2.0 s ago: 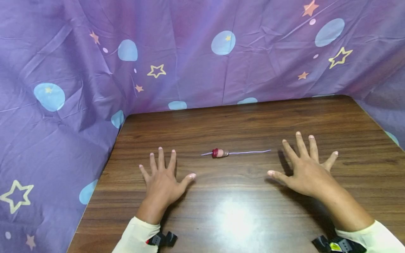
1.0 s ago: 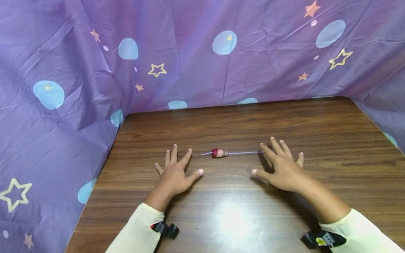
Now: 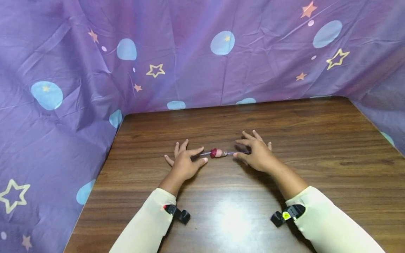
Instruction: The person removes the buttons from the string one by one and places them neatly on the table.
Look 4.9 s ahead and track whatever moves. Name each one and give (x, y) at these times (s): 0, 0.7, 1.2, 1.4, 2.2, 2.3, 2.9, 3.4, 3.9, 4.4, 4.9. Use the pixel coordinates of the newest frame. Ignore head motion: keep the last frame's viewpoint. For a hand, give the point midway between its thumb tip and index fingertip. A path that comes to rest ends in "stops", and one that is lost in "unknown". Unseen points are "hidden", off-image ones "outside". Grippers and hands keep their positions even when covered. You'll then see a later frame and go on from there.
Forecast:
dark red button: (212, 153) (212, 153) (213, 154) (212, 153) (213, 153) (213, 153) (215, 149) (214, 149) (214, 150) (219, 151) (221, 150)
left hand: (211, 153) (213, 152) (214, 153) (215, 154) (215, 153) (215, 152) (216, 150) (216, 149) (217, 150) (214, 146) (215, 146)
right hand: (239, 148) (234, 154) (235, 154) (235, 154) (236, 152) (235, 151) (234, 145) (233, 145) (227, 145) (224, 152) (225, 151)

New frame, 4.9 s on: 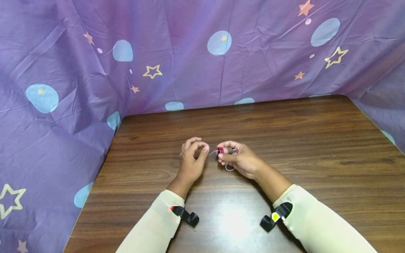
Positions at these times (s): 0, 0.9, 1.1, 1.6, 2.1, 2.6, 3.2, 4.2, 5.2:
left hand: (213, 147) (216, 147) (216, 148) (217, 150) (221, 151) stops

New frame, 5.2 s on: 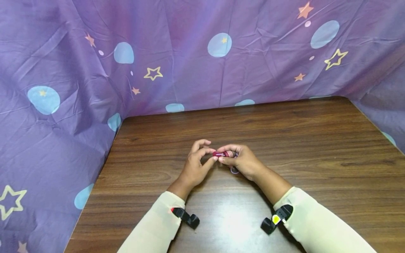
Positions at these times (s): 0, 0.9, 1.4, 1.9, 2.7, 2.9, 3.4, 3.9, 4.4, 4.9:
purple string threaded with buttons: (230, 153) (231, 153) (232, 152) (233, 152) (239, 150) (241, 150) (241, 149) (241, 148) (240, 147) (236, 146)
dark red button: (216, 154) (215, 154) (215, 153) (214, 153) (209, 152) (210, 151) (204, 148) (201, 149) (202, 150) (202, 152)
dark red button: (225, 153) (226, 153) (228, 152) hidden hidden hidden hidden (236, 148) stops
left hand: (222, 154) (222, 154) (221, 155) (220, 154) (216, 152) (214, 151) (210, 148) (207, 149) stops
right hand: (224, 155) (224, 155) (226, 153) (227, 153) (233, 151) (233, 150) (234, 148) (235, 149) (236, 148) (238, 144)

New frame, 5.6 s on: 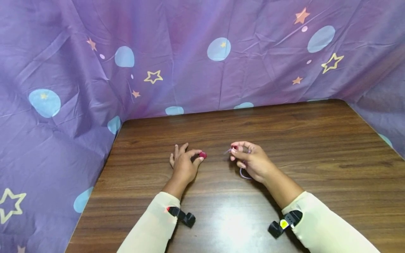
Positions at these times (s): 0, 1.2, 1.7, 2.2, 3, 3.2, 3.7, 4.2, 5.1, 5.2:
purple string threaded with buttons: (237, 148) (254, 148) (257, 147) (257, 148) (257, 148) (257, 148) (256, 148) (258, 151) (255, 153) (255, 153)
dark red button: (234, 148) (251, 148) (255, 147) (255, 146) (252, 148) (251, 147) (251, 147) (247, 150) (243, 152) (243, 152)
left hand: (208, 155) (208, 154) (208, 154) (208, 155) (208, 154) (208, 153) (206, 152) (206, 150) (222, 154) (223, 155)
right hand: (236, 148) (252, 148) (257, 147) (256, 148) (256, 148) (256, 148) (254, 148) (252, 151) (249, 153) (248, 154)

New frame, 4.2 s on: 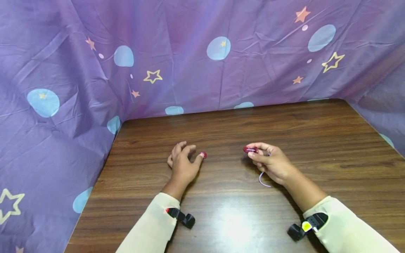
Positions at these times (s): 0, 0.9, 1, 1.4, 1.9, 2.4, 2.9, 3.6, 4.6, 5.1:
purple string threaded with buttons: (258, 151) (255, 153) (255, 153) (253, 156) (248, 162) (246, 164) stops
dark red button: (247, 150) (243, 152) (242, 152) (240, 155) (234, 162) (232, 164) (230, 166) stops
left hand: (205, 150) (221, 154) (223, 155) (226, 157) (229, 160) (232, 164) stops
right hand: (252, 151) (249, 153) (248, 154) (245, 156) (239, 163) (237, 166) stops

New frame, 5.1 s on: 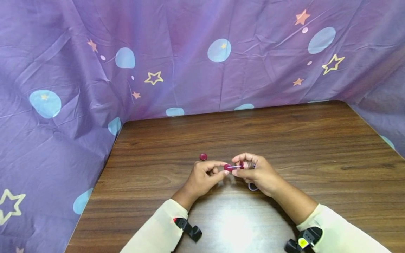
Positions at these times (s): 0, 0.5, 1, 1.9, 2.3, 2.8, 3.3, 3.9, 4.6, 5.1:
purple string threaded with buttons: (246, 165) (248, 164) (250, 162) (251, 160) (251, 160) (252, 160) (253, 162) (253, 166) (253, 169) (252, 170)
dark red button: (228, 167) (228, 167) (225, 165) (220, 157) (218, 153) (220, 152) (220, 154) (219, 154) (236, 156) (236, 156)
left hand: (232, 168) (232, 167) (229, 165) (224, 157) stops
right hand: (237, 167) (239, 167) (241, 164) (243, 160) (243, 161) (244, 161) (245, 163) (252, 165) stops

